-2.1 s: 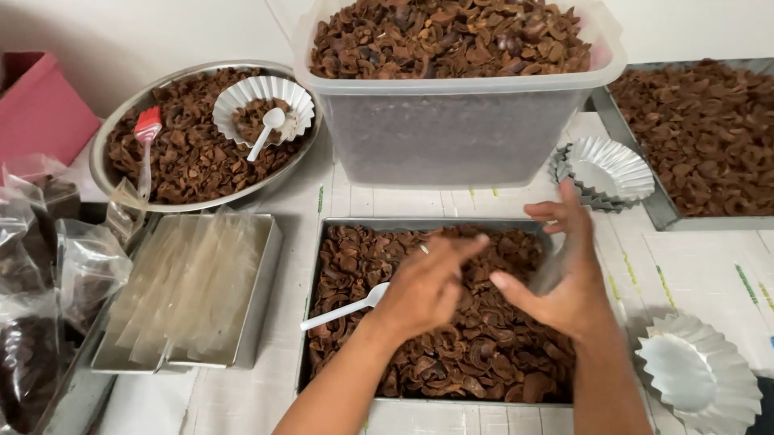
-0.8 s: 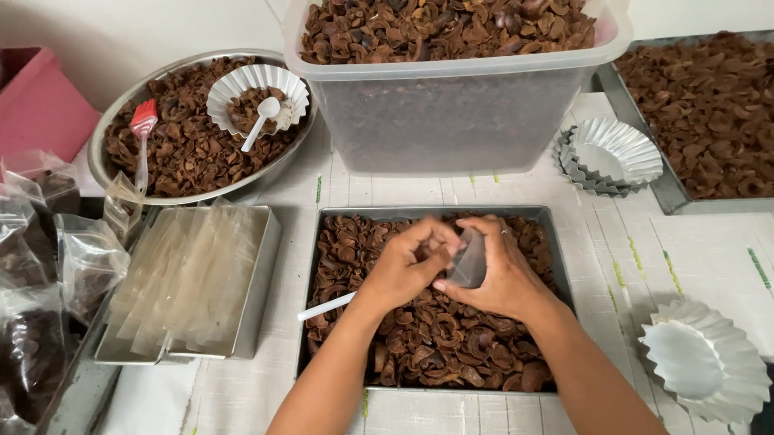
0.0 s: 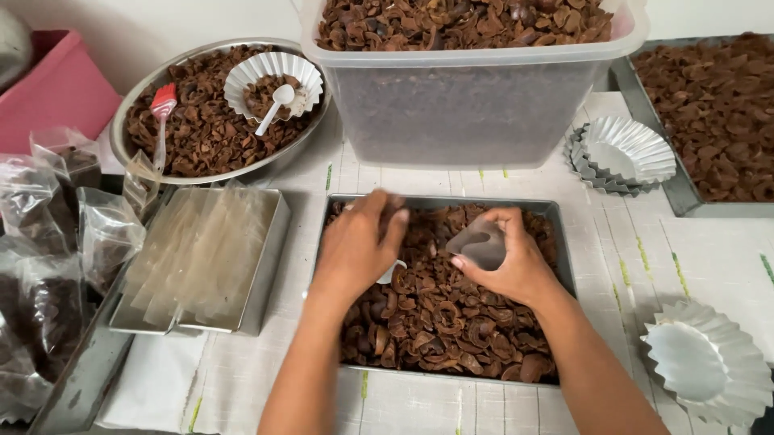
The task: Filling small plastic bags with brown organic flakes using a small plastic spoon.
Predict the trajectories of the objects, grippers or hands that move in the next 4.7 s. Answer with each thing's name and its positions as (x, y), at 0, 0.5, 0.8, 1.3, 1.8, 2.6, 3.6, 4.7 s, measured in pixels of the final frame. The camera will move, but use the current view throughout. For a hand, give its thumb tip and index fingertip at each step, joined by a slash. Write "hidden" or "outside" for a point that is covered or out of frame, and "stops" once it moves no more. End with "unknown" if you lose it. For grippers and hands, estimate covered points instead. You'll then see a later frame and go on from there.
small clear plastic bag: (479, 245) (492, 242) (490, 242) (497, 236) (490, 233) (492, 234) (490, 226) (490, 224)
small white plastic spoon: (387, 273) (378, 256) (365, 234) (415, 247) (408, 222) hidden (401, 231) (423, 204)
left hand: (403, 225)/(398, 213) (347, 279)/(346, 260) (347, 243)/(350, 226) (394, 256)/(400, 254) (383, 227)/(388, 222) (457, 211)/(459, 203) (383, 241)/(383, 234) (403, 207)/(403, 210)
right hand: (455, 269)/(478, 224) (467, 260)/(485, 221) (473, 257)/(483, 218) (483, 250)/(490, 209) (478, 254)/(487, 207) (467, 256)/(484, 206) (473, 247)/(490, 206) (471, 254)/(490, 210)

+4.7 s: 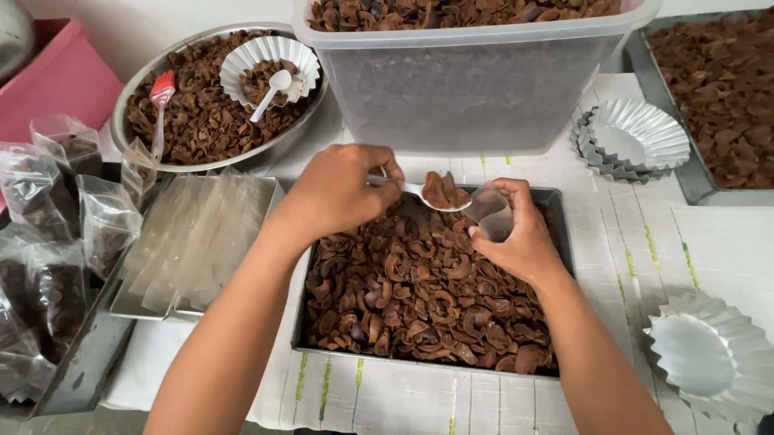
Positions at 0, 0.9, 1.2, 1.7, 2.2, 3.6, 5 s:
small clear plastic bag: (490, 211) (497, 215) (495, 210) (493, 210) (492, 210) hidden (505, 205)
small white plastic spoon: (415, 190) (375, 204) (365, 208) (415, 232) (411, 215) hidden (380, 196)
left hand: (396, 193)/(396, 196) (461, 172)/(447, 173) (351, 211)/(351, 203) (405, 243)/(411, 239) (389, 214)/(398, 214) (501, 194)/(486, 193) (365, 193)/(370, 190)
right hand: (470, 242)/(490, 197) (469, 236)/(499, 189) (475, 229)/(496, 189) (478, 229)/(496, 188) (475, 230)/(495, 188) (465, 234)/(509, 163) (483, 225)/(500, 189)

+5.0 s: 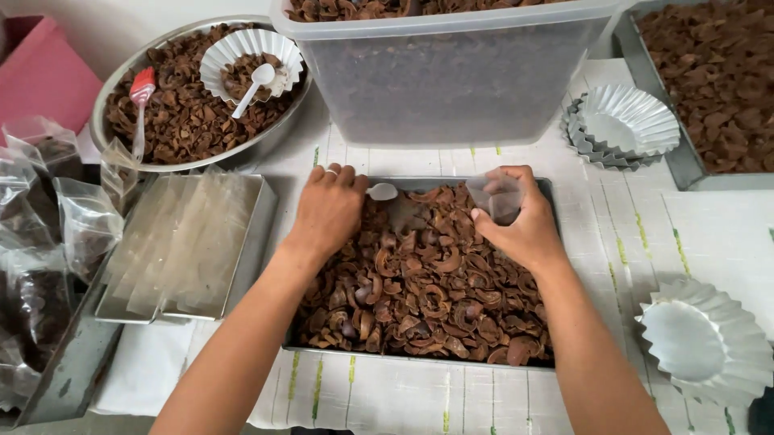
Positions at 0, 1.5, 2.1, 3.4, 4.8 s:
small white plastic spoon: (370, 191) (418, 227) (405, 189) (411, 203) (441, 181)
left hand: (355, 188)/(360, 185) (413, 230)/(415, 229) (387, 186)/(391, 189) (394, 212)/(398, 206) (413, 175)/(419, 181)
right hand: (474, 217)/(491, 181) (476, 220)/(491, 181) (471, 222)/(486, 184) (471, 224)/(499, 184) (462, 228)/(491, 187)

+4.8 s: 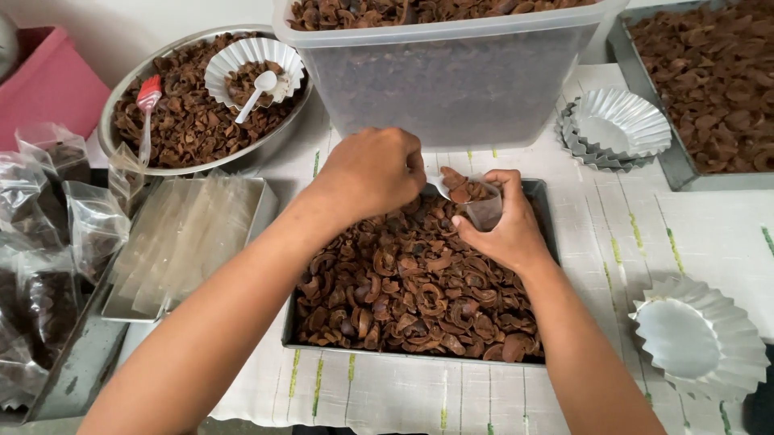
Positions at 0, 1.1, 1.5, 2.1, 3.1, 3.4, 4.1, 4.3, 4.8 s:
small clear plastic bag: (483, 205) (499, 210) (499, 211) (494, 198) (486, 203) (481, 204) (505, 210) (513, 211) (511, 197)
small white plastic spoon: (434, 181) (473, 190) (489, 194) (386, 202) (401, 198) (447, 184) (415, 188) (407, 189) (387, 191)
left hand: (407, 176)/(413, 182) (479, 192)/(467, 188) (465, 185)/(463, 185) (372, 209)/(373, 199) (387, 197)/(387, 203) (427, 181)/(423, 180) (514, 185)/(490, 183) (511, 172)/(492, 176) (371, 194)/(374, 185)
right hand: (457, 228)/(485, 188) (459, 227)/(493, 185) (467, 220)/(496, 183) (475, 217)/(480, 173) (467, 222)/(484, 187) (462, 228)/(486, 192) (461, 222)/(502, 184) (463, 225)/(510, 181) (478, 211)/(514, 182)

